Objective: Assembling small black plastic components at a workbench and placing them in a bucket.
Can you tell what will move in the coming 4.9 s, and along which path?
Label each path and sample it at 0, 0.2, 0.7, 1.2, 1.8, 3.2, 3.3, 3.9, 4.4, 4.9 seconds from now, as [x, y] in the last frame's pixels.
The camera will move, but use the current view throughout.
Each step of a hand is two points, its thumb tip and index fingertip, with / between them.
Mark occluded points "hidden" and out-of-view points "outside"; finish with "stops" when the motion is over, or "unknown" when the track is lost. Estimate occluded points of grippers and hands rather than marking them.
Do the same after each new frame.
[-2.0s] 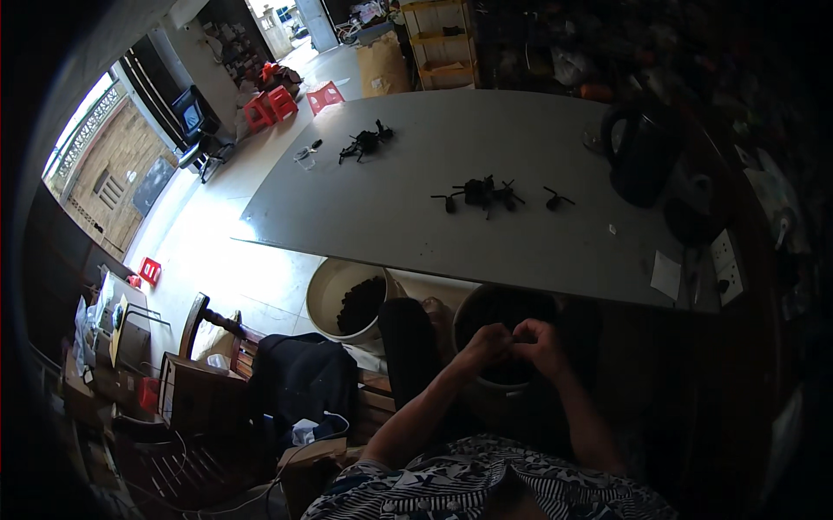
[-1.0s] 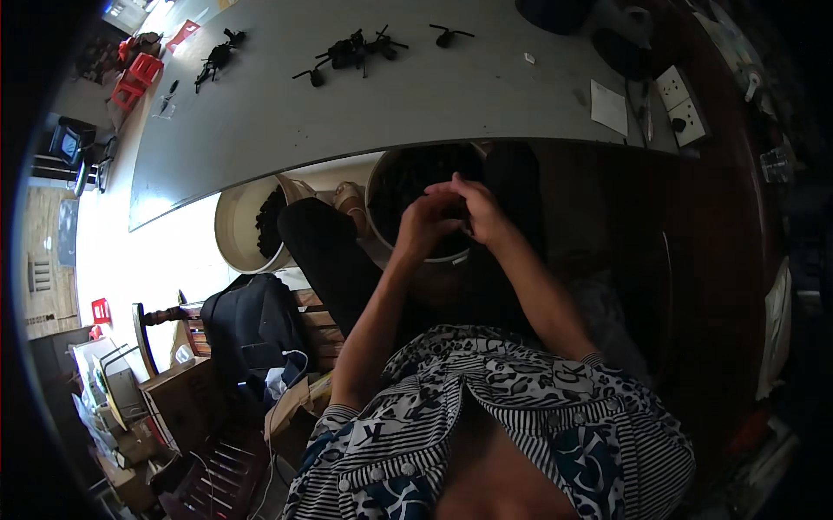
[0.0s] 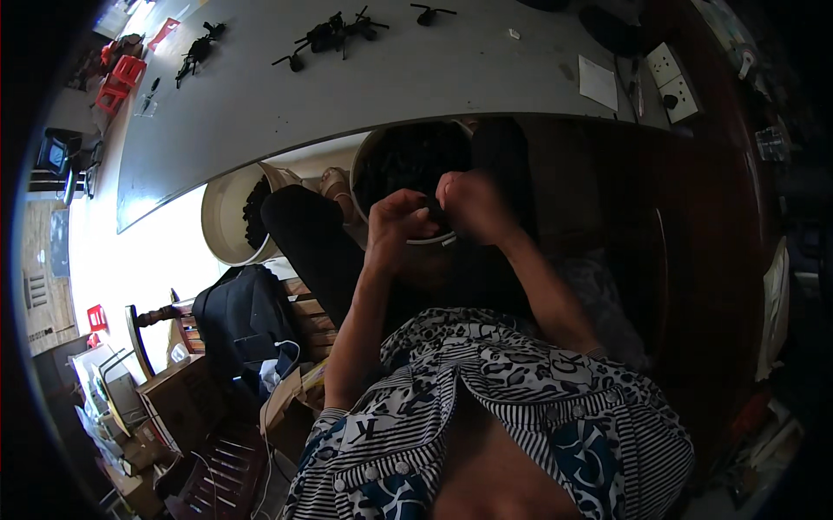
small black plastic component: [432, 207] [432, 202] [430, 199] [439, 187] [425, 191] stops
left hand: [426, 210]/[427, 201] [428, 211]/[428, 200] [430, 211]/[426, 204] [433, 207]/[428, 191] [417, 191]/[418, 195] [425, 199]/[426, 198] [427, 204]/[428, 202] [433, 206]/[430, 203] [430, 200]/[427, 196] [430, 199]/[426, 194]
right hand: [444, 191]/[448, 201] [439, 195]/[446, 197] [429, 188]/[434, 201] [442, 167]/[440, 191] [430, 176]/[426, 180] [442, 167]/[431, 167] [436, 169]/[429, 171] [426, 183]/[437, 189] [433, 179]/[437, 190] [434, 178]/[438, 193]

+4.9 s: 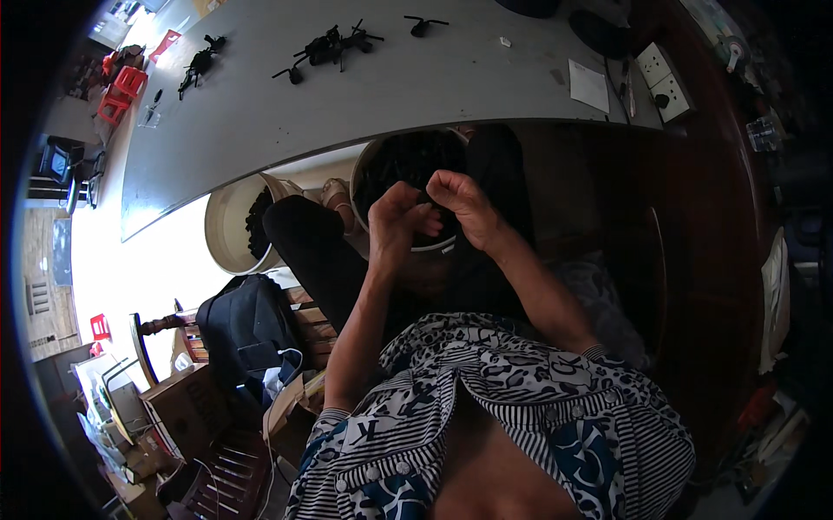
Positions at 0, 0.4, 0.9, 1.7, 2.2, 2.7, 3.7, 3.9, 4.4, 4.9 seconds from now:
small black plastic component: [419, 27] [419, 27] [419, 27] [419, 27] [419, 27] [419, 27] [421, 37] [414, 118] [428, 184] [435, 193]
left hand: [427, 205]/[423, 201] [429, 204]/[425, 201] [430, 206]/[422, 208] [423, 201]/[420, 195] [425, 201]/[424, 199] [415, 196]/[418, 208] [403, 183]/[399, 173] [400, 180]/[399, 156] [419, 196]/[418, 184] [437, 204]/[432, 196]
right hand: [430, 185]/[434, 199] [434, 182]/[435, 200] [426, 179]/[436, 198] [431, 178]/[437, 196] [433, 180]/[431, 190] [420, 212]/[428, 199] [444, 38]/[429, 29] [442, 131]/[429, 123] [445, 178]/[443, 174] [433, 182]/[445, 187]

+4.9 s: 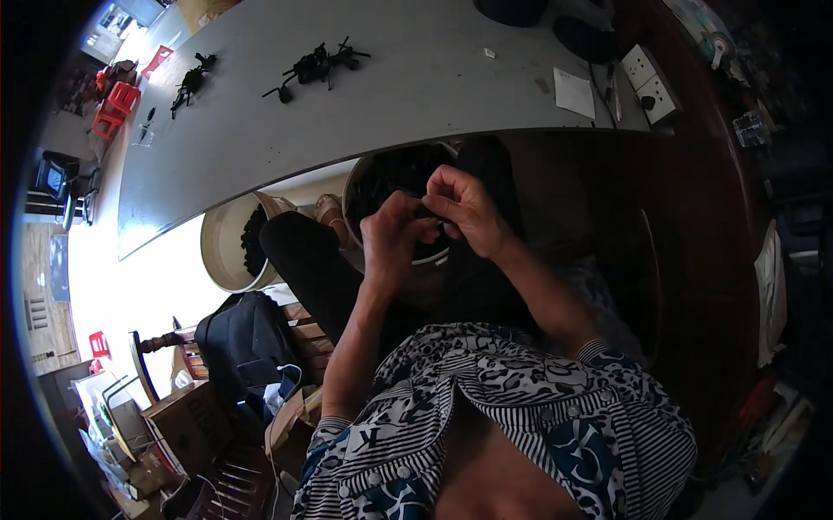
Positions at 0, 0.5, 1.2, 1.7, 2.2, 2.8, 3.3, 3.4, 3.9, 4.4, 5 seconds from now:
small black plastic component: [424, 209] [415, 207] [400, 203] [397, 213] [392, 196] hidden hidden hidden hidden hidden hidden
small black plastic components with stems: [348, 57] [348, 57] [348, 57] [348, 57] [348, 57] [374, 66] [399, 186] [394, 191] [417, 199] [420, 204] [423, 190]
left hand: [428, 218]/[423, 211] [420, 215]/[410, 206] [400, 204]/[400, 205] [398, 202]/[396, 217] [402, 195]/[405, 201] [393, 215]/[394, 211] [385, 181]/[387, 181] [380, 184]/[381, 183] [405, 203]/[407, 192] [422, 210]/[414, 204] [414, 198]/[407, 189]
right hand: [423, 198]/[435, 202] [417, 185]/[423, 204] [409, 190]/[408, 196] [401, 220]/[414, 214] [404, 186]/[409, 172] [384, 72]/[385, 60] [409, 191]/[399, 176] [411, 191]/[403, 180] [426, 195]/[428, 193] [426, 184]/[423, 196] [424, 176]/[423, 188]

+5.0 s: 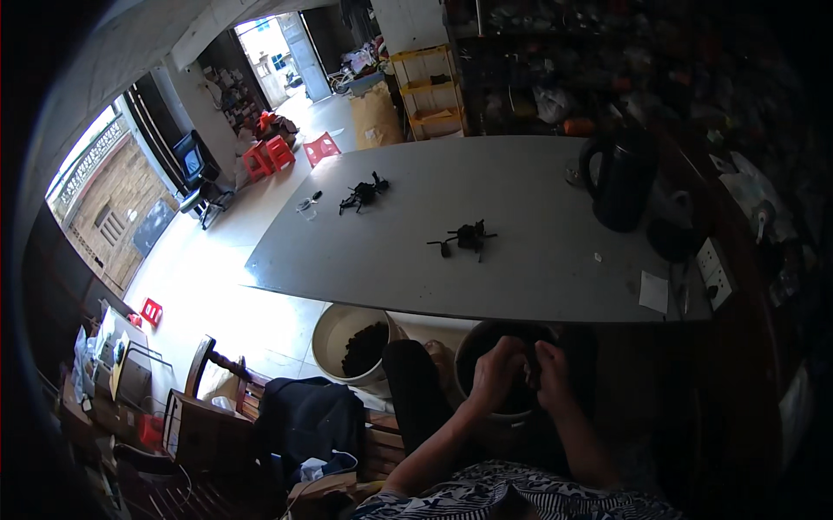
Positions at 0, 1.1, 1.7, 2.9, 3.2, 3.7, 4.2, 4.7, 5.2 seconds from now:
small black plastic components with stems: [531, 355] [521, 378] [532, 377] [528, 376] [528, 373] [531, 367] [528, 375] [529, 363] [516, 371]
left hand: [522, 359]/[520, 352] [520, 367]/[517, 375] [503, 361]/[503, 360] [518, 371]/[523, 370] [519, 377]/[522, 371] [522, 376]/[525, 371] [530, 383]/[529, 370] [530, 379]/[526, 368] [514, 371]/[514, 374]
right hand: [533, 346]/[529, 355] [517, 383]/[526, 381] [537, 361]/[529, 365] [547, 363]/[540, 377] [547, 365]/[542, 370] [528, 365]/[536, 368] [534, 358]/[534, 373] [542, 348]/[532, 360] [518, 379]/[523, 370]

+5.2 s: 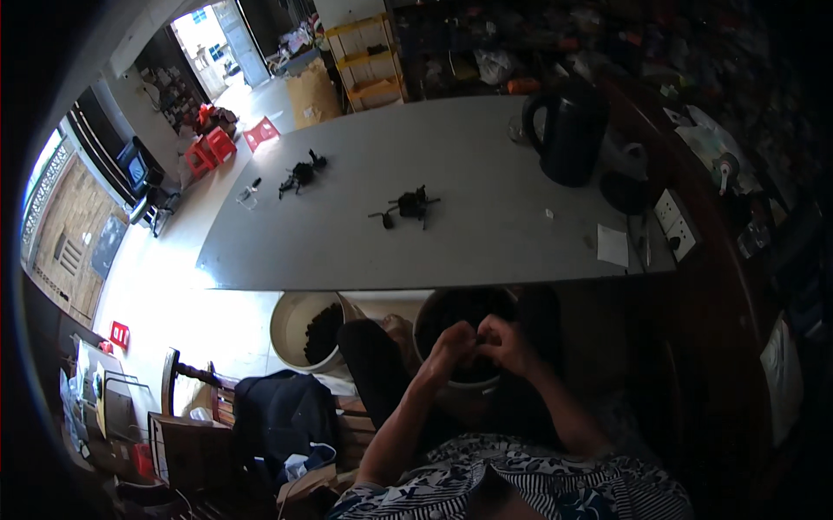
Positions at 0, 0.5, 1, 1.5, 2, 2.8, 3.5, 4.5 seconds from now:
bunch of black plastic components: [418, 205] [418, 205] [423, 206] [480, 215] [484, 284] [486, 308] [490, 326] [488, 325]
left hand: [474, 339]/[475, 342] [478, 330]/[478, 337] [470, 332]/[465, 325] [458, 330]/[460, 323] [466, 290]/[467, 275] [476, 320]/[469, 310] [481, 331]/[484, 324] [486, 331]/[479, 323]
right hand: [480, 346]/[484, 336] [478, 342]/[485, 336] [429, 221]/[425, 192] [482, 221]/[484, 213] [498, 280]/[482, 280] [489, 302]/[490, 303] [494, 325]/[497, 324] [492, 315]/[491, 327]

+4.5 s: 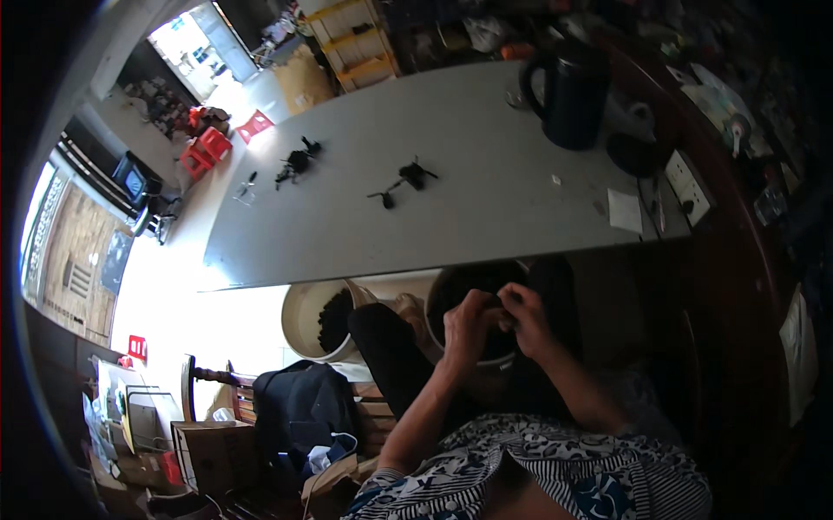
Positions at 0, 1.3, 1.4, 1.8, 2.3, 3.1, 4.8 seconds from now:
left hand: [495, 310]/[488, 302] [485, 304]/[486, 314] [487, 303]/[488, 314] [493, 312]/[494, 316] [471, 306]/[466, 302] [489, 309]/[493, 304] [496, 317]/[486, 302]
right hand: [500, 293]/[500, 306] [488, 321]/[496, 316] [487, 322]/[497, 317] [494, 321]/[504, 319] [489, 305]/[492, 299] [491, 321]/[494, 290] [512, 276]/[503, 285]

